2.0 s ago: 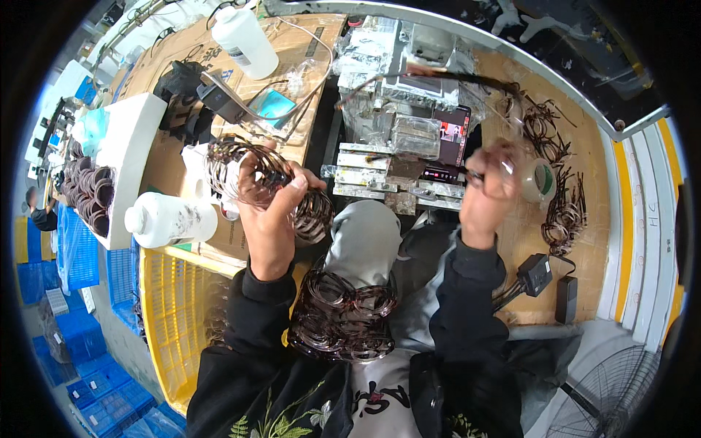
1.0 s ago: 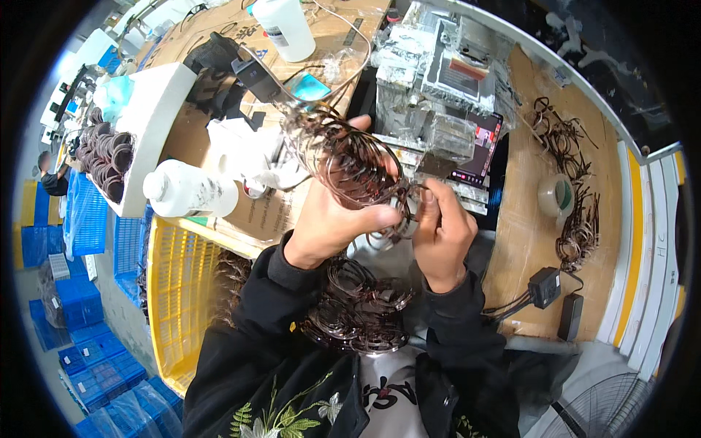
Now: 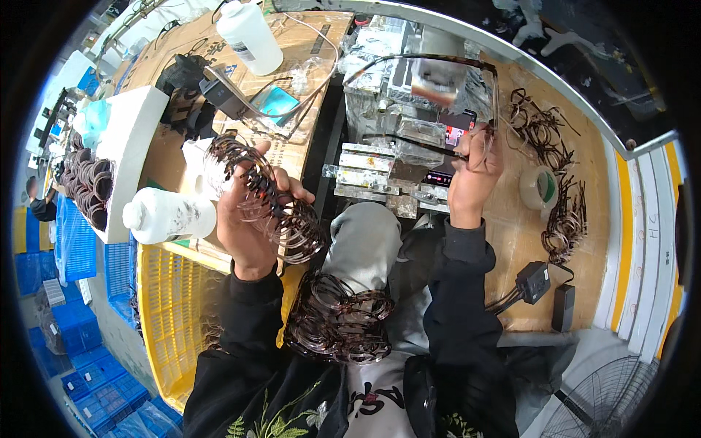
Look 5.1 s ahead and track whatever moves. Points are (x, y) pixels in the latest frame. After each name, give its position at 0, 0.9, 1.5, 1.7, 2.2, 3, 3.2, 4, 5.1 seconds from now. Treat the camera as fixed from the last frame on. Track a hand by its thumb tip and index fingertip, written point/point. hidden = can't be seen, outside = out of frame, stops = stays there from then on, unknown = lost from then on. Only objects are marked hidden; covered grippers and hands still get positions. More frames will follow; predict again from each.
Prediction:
bunch of tortoiseshell eyeglass frames: (268, 197) (278, 205) (165, 342) (220, 371) (255, 361) (239, 367) hidden hidden hidden
large stack of tortoiseshell eyeglass frames: (340, 320) (340, 320) (340, 320) (340, 320) (340, 320) (340, 320) (341, 318) (363, 277) (354, 285)
tortoiseshell eyeglass frame: (487, 115) (344, 226) hidden hidden hidden hidden hidden hidden hidden
left hand: (227, 179)/(269, 143) (253, 229)/(313, 149) (175, 340)/(170, 327) (219, 360)/(221, 363) (261, 342)/(267, 345) (246, 369)/(235, 364) (262, 336)/(250, 308) (331, 254)/(333, 240) (336, 341)/(303, 312)
right hand: (477, 133)/(473, 132) (394, 221)/(395, 212) (431, 230)/(431, 210) (451, 233)/(452, 221) (418, 272)/(417, 258) (364, 318)/(377, 293) (364, 308)/(374, 289) (409, 229)/(408, 228) (395, 230)/(393, 205)

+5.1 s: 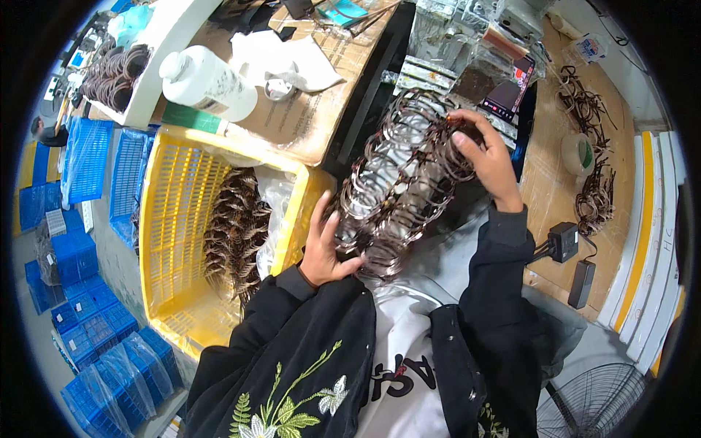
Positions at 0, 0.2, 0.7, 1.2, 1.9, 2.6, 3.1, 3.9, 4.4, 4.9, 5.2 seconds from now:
large stack of tortoiseshell eyeglass frames: (403, 186) (408, 188) (394, 192) (417, 163) (445, 158) (439, 160) stops
bunch of tortoiseshell eyeglass frames: hidden hidden hidden hidden (518, 171) (537, 74) (469, 90) (399, 72) (377, 32) (427, 29) (414, 64)
tortoiseshell eyeglass frame: hidden hidden hidden hidden hidden hidden hidden (573, 107) (533, 65) (449, 72) hidden
left hand: (364, 258)/(338, 211) (376, 240)/(354, 196) (345, 252)/(337, 215) (404, 72)/(423, 76) (424, 105)/(437, 103) (403, 73)/(413, 75) (510, 114)/(506, 36) (408, 86)/(405, 74) (371, 16)/(398, 28) (461, 70)/(454, 19) (428, 83)/(410, 64)
right hand: (455, 137)/(454, 115) (462, 120)/(453, 107) (426, 152)/(422, 135) (451, 143)/(462, 130) (559, 175)/(561, 168) (532, 75)/(527, 63) (508, 104)/(504, 94) (565, 109)/(564, 97) (529, 78)/(524, 67) (478, 117)/(482, 104) (487, 140)/(490, 132)

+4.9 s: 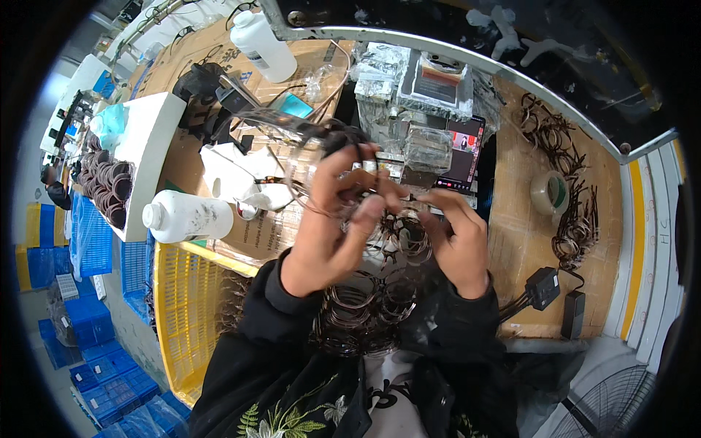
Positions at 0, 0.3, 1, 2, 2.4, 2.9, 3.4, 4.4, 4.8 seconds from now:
bunch of tortoiseshell eyeglass frames: (340, 170) (357, 169) (298, 155) (338, 182) (336, 159) (348, 179) (314, 167) (355, 175) (352, 190)
tortoiseshell eyeglass frame: hidden (395, 228) (486, 131) (384, 214) hidden hidden hidden hidden hidden
tortoiseshell eyeglass frame: hidden hidden (386, 220) (387, 221) (387, 222) (508, 144) (490, 142) hidden hidden
tortoiseshell eyeglass frame: hidden hidden hidden hidden hidden hidden hidden (488, 241) (485, 129)
left hand: (380, 202)/(366, 145) (372, 187)/(354, 168) (325, 164)/(328, 143) (397, 211)/(362, 131) (358, 180)/(339, 165) (364, 198)/(352, 185) (276, 147)/(345, 143) (367, 204)/(349, 184) (365, 216)/(350, 195)
right hand: (421, 215)/(424, 202) (434, 235)/(435, 227) (481, 138)/(475, 135) (409, 219)/(414, 205) (419, 212)/(419, 206) (508, 160)/(508, 145) (483, 158)/(479, 145) (505, 222)/(500, 217) (478, 139)/(471, 135)

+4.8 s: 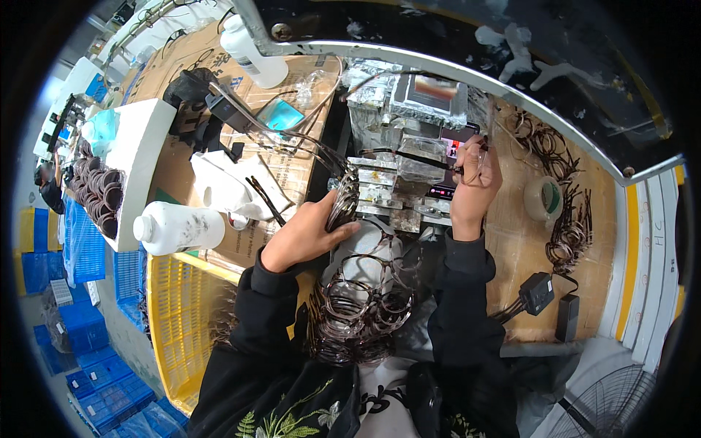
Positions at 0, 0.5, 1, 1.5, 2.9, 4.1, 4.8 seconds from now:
bunch of tortoiseshell eyeglass frames: (344, 199) (304, 187) (308, 177) (280, 189) (303, 200) (292, 213) (287, 216)
tortoiseshell eyeglass frame: (480, 137) (493, 174) hidden hidden hidden hidden hidden
tortoiseshell eyeglass frame: hidden (387, 221) (387, 224) (430, 228) hidden hidden hidden
tortoiseshell eyeglass frame: hidden hidden hidden (378, 270) (379, 270) (473, 127) hidden
left hand: (357, 225)/(342, 204) (278, 159)/(333, 159) (363, 196)/(328, 133) (308, 185)/(287, 153) (312, 199)/(312, 139) (263, 193)/(289, 163) (271, 207)/(281, 169)
right hand: (472, 147)/(465, 143) (474, 182)/(474, 167) (420, 209)/(422, 206) (456, 223)/(453, 213) (412, 257)/(415, 243) (474, 146)/(463, 146) (469, 185)/(458, 182)

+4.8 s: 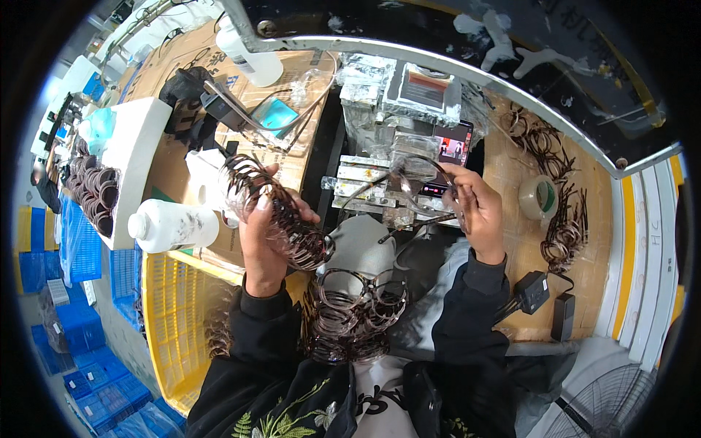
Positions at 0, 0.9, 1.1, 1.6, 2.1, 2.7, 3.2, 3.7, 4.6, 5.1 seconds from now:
bunch of tortoiseshell eyeglass frames: (279, 214) (253, 225) (255, 228) (268, 229) (271, 231) (295, 232) (272, 272) (194, 328) (265, 373) (253, 364)
tortoiseshell eyeglass frame: (427, 192) (415, 194) (388, 189) (524, 191) (474, 128) (412, 276) (351, 300) hidden hidden hidden
left hand: (263, 204)/(274, 167) (226, 211)/(247, 182) (228, 213)/(250, 183) (242, 213)/(262, 185) (229, 214)/(267, 187) (234, 200)/(315, 187) (285, 345)/(295, 197) (230, 360)/(194, 302) (269, 363)/(267, 372) (252, 357)/(261, 353)
right hand: (463, 183)/(452, 180) (464, 177)/(447, 170) (422, 172)/(408, 155) (515, 185)/(504, 174) (464, 145)/(459, 139) (456, 267)/(461, 248) (385, 272)/(391, 257) (414, 325)/(415, 309) (467, 261)/(477, 244) (410, 279)/(415, 264)

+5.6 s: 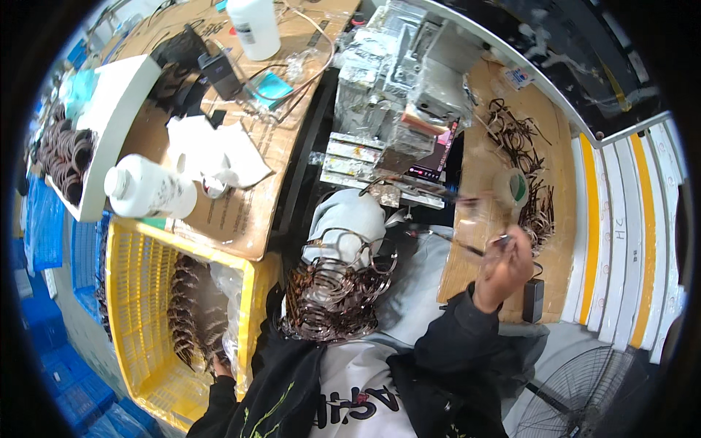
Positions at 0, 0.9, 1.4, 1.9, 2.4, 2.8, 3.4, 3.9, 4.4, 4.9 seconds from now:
bunch of tortoiseshell eyeglass frames: (493, 224) (469, 120) (303, 188) (271, 205) (321, 182) (342, 172) (336, 319) (273, 231) (306, 177) (297, 166)
tortoiseshell eyeglass frame: (356, 252) (356, 252) (359, 252) (472, 118) (475, 146) (365, 204) hidden hidden hidden hidden
tortoiseshell eyeglass frame: hidden hidden hidden hidden hidden hidden (479, 234) (467, 121) (472, 131) hidden
left hand: (211, 352)/(217, 351) (287, 278)/(250, 232) (306, 192)/(303, 147) (263, 204)/(261, 168) (286, 159)/(327, 141) (387, 215)/(367, 148) (391, 334)/(401, 324) (307, 259)/(291, 197) (257, 158)/(320, 158) (342, 178)/(328, 147)
right hand: (500, 238)/(497, 230) (457, 136)/(457, 124) (392, 241)/(394, 233) (463, 133)/(456, 127) (464, 158)/(464, 146) (387, 237)/(394, 219) (489, 230)/(489, 228) (456, 130)/(450, 133) (456, 150)/(452, 142) (391, 249)/(390, 232)

